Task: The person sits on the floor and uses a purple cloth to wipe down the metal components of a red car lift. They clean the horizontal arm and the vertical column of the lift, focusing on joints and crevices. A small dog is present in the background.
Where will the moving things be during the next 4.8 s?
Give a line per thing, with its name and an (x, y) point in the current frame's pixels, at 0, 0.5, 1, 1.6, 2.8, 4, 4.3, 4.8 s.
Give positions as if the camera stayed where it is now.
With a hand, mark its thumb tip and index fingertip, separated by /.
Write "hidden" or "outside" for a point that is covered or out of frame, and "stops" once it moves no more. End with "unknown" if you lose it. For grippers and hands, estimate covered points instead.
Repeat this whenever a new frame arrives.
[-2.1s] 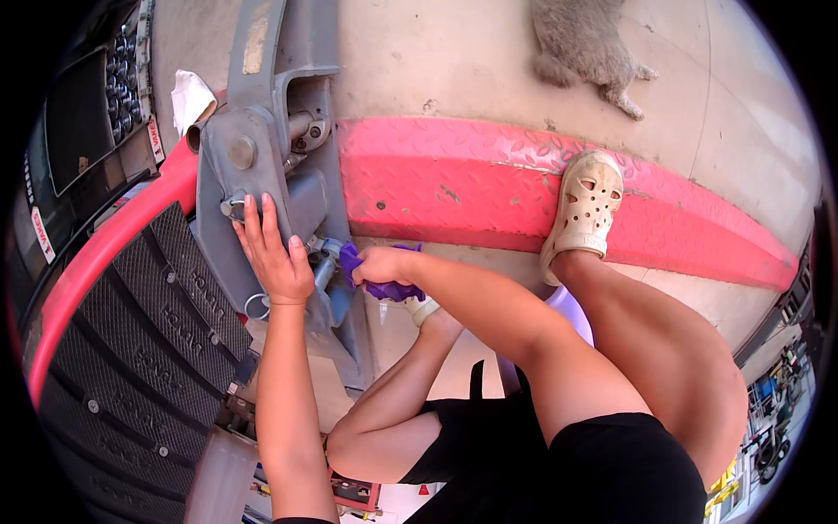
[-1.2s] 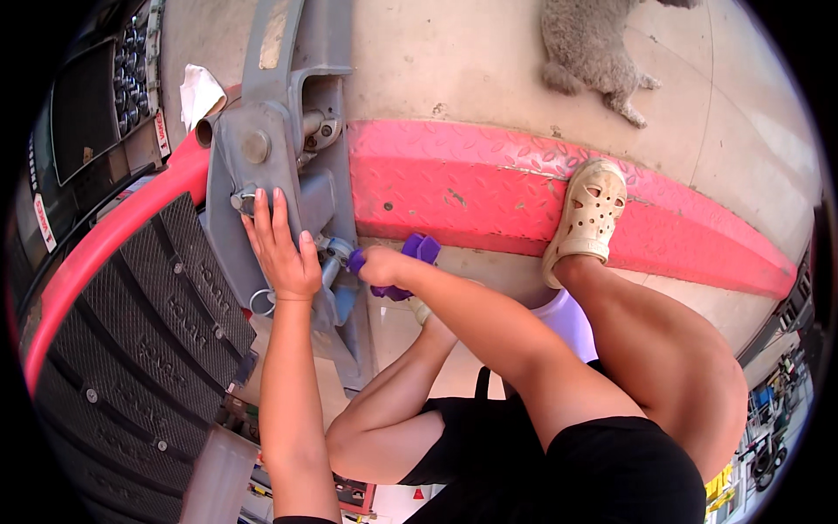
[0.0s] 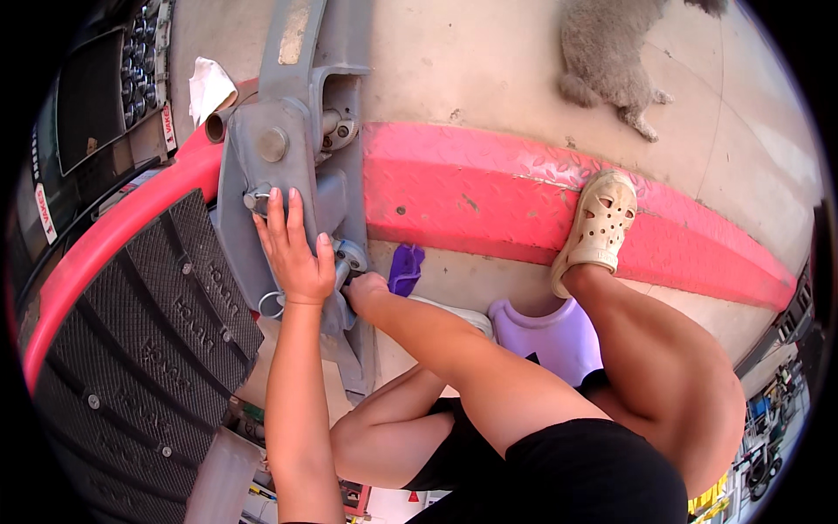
purple cloth: (403, 271) (409, 277) (408, 269) (409, 272) (410, 272) (369, 242) (410, 170) (430, 163)
right hand: (360, 300)/(349, 291) (387, 310)/(367, 300) (400, 291)/(367, 273) (388, 297)/(357, 285) (381, 303)/(351, 295) (374, 258)/(386, 243) (388, 125)/(394, 115) (393, 167)/(391, 159)

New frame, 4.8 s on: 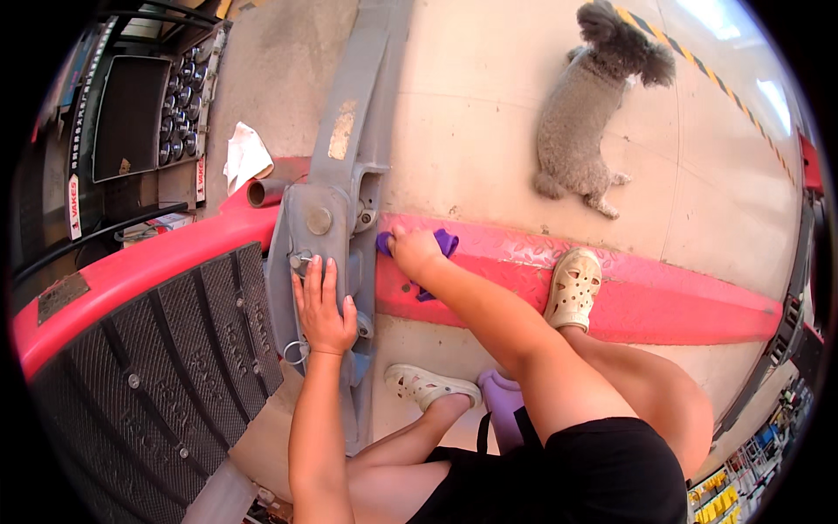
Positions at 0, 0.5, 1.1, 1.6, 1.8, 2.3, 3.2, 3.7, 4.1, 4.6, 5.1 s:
purple cloth: (429, 249) (429, 213) (438, 202) (452, 208) (442, 214) (436, 193) (406, 125) (386, 139) (410, 92) (400, 77) (393, 102)
right hand: (398, 251)/(397, 244) (434, 169)/(429, 177) (457, 196)/(453, 187) (466, 230)/(464, 229) (472, 229)/(464, 220) (458, 176)/(448, 179) (396, 103)/(381, 96) (399, 157)/(380, 149) (415, 76)/(408, 64) (384, 111)/(378, 95) (379, 168)/(357, 162)

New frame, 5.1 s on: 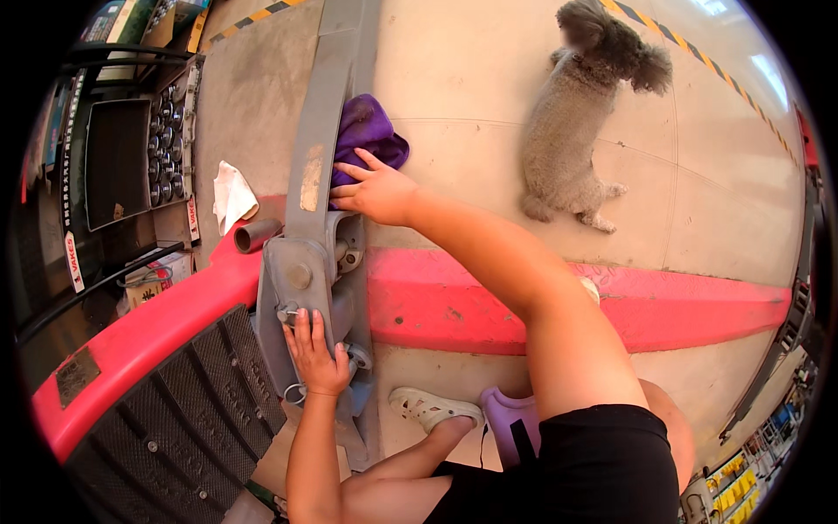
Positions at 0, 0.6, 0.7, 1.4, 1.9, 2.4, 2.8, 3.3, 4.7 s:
purple cloth: (365, 134) (371, 204) (382, 220) (379, 218) (380, 218) (394, 226) (412, 280) (424, 384) (369, 490)
left hand: (336, 348)/(314, 313) (336, 349)/(313, 315) (338, 346)/(316, 312) (336, 347)/(313, 314) (339, 346)/(315, 313) (346, 340)/(324, 306) (380, 360)/(354, 339) (413, 393)/(429, 363) (362, 500)/(366, 496)
right hand: (359, 206)/(336, 202) (356, 223)/(325, 203) (350, 213)/(324, 201) (398, 241)/(371, 202) (380, 228)/(367, 195) (416, 234)/(412, 221) (398, 259)/(402, 260) (430, 393)/(444, 377) (396, 488)/(400, 477)

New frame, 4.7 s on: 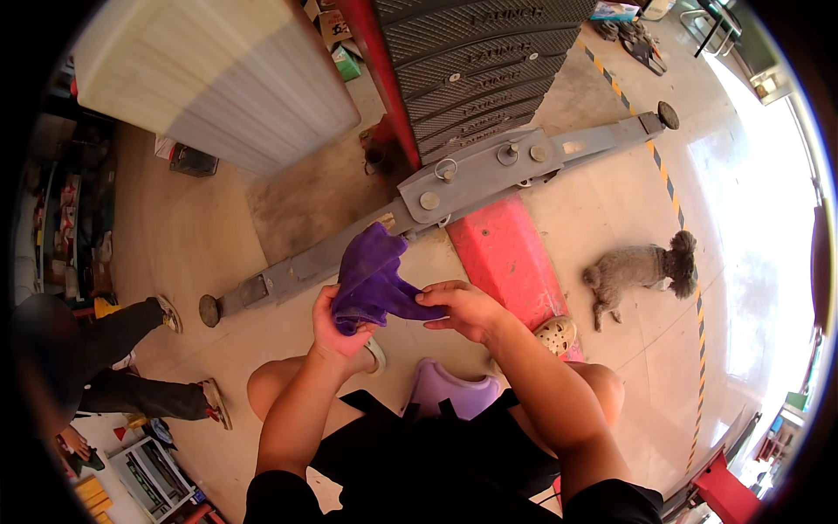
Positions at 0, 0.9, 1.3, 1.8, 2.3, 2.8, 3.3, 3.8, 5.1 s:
purple cloth: (373, 278) (398, 270) (370, 285) (347, 293) (340, 296) (334, 297) (359, 284) (390, 276) (428, 306)
left hand: (337, 282)/(355, 281) (401, 271)/(407, 268) (364, 296)/(366, 289) (343, 309)/(347, 299) (336, 309)/(339, 301) (329, 310)/(332, 303) (350, 290)/(354, 287) (383, 278)/(388, 274) (390, 316)/(402, 308)
right hand: (421, 294)/(415, 295) (407, 264)/(403, 235) (372, 289)/(361, 262) (353, 296)/(341, 270) (350, 298)/(339, 274) (345, 301)/(328, 278) (385, 281)/(371, 255) (410, 260)/(406, 241) (460, 291)/(446, 286)

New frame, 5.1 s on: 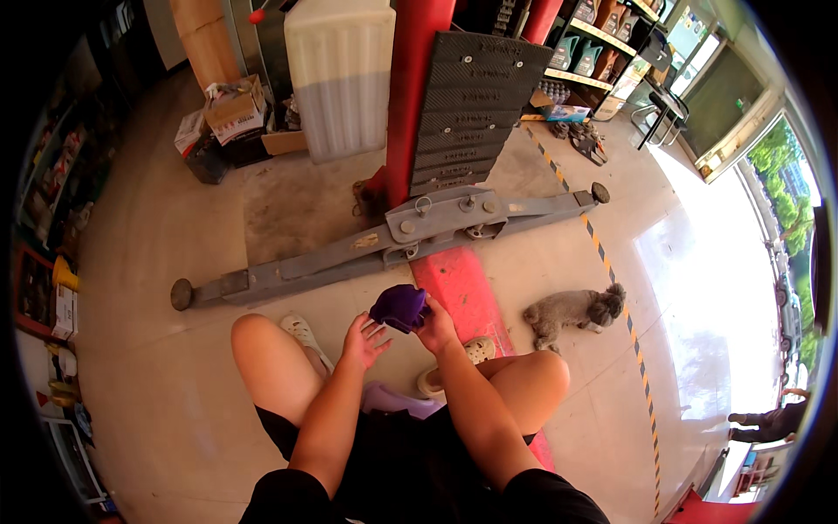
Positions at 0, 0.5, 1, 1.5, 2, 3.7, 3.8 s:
purple cloth: (399, 308) (383, 270) (343, 258) (375, 276) (387, 255) (361, 269) (364, 267)
left hand: (366, 312)/(374, 314) (376, 275)/(373, 260) (348, 250)/(344, 244) (350, 272)/(345, 270) (362, 253)/(359, 240) (366, 263)/(370, 258) (365, 261)/(368, 257)
right hand: (427, 296)/(415, 294) (417, 265)/(404, 267) (359, 254)/(356, 265) (380, 272)/(383, 276) (392, 260)/(404, 258) (374, 269)/(375, 249) (375, 266)/(377, 246)

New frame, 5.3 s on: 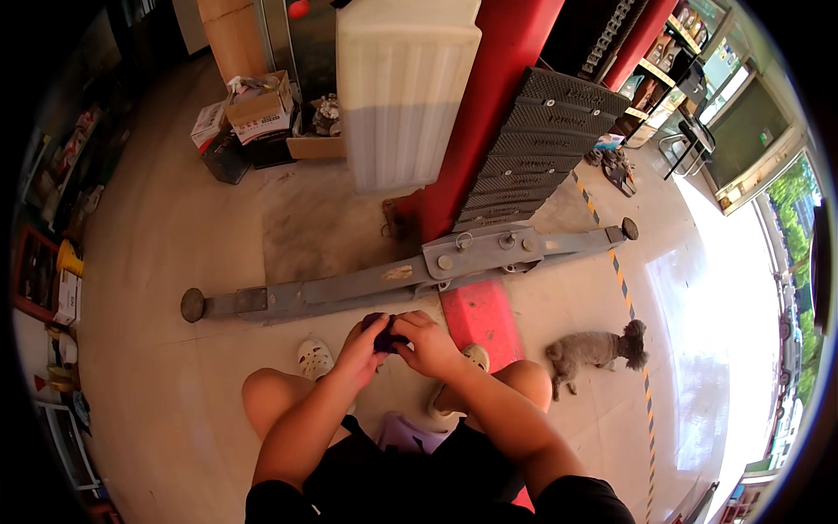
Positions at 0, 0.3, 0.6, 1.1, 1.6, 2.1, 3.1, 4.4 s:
purple cloth: (384, 334) (380, 321) (394, 313) (409, 290) (427, 235) (435, 210) (445, 226) (411, 218)
left hand: (383, 317)/(387, 316) (388, 325)/(379, 305) (385, 323)/(387, 300) (401, 303)/(399, 280) (391, 272)/(393, 267) (369, 289)/(375, 284) (381, 284)/(389, 279) (381, 289)/(390, 284)
right hand: (400, 344)/(398, 332) (401, 345)/(399, 333) (401, 333)/(402, 297) (408, 305)/(421, 267) (439, 240)/(421, 221) (437, 211)/(435, 205) (445, 235)/(445, 233) (410, 212)/(404, 213)

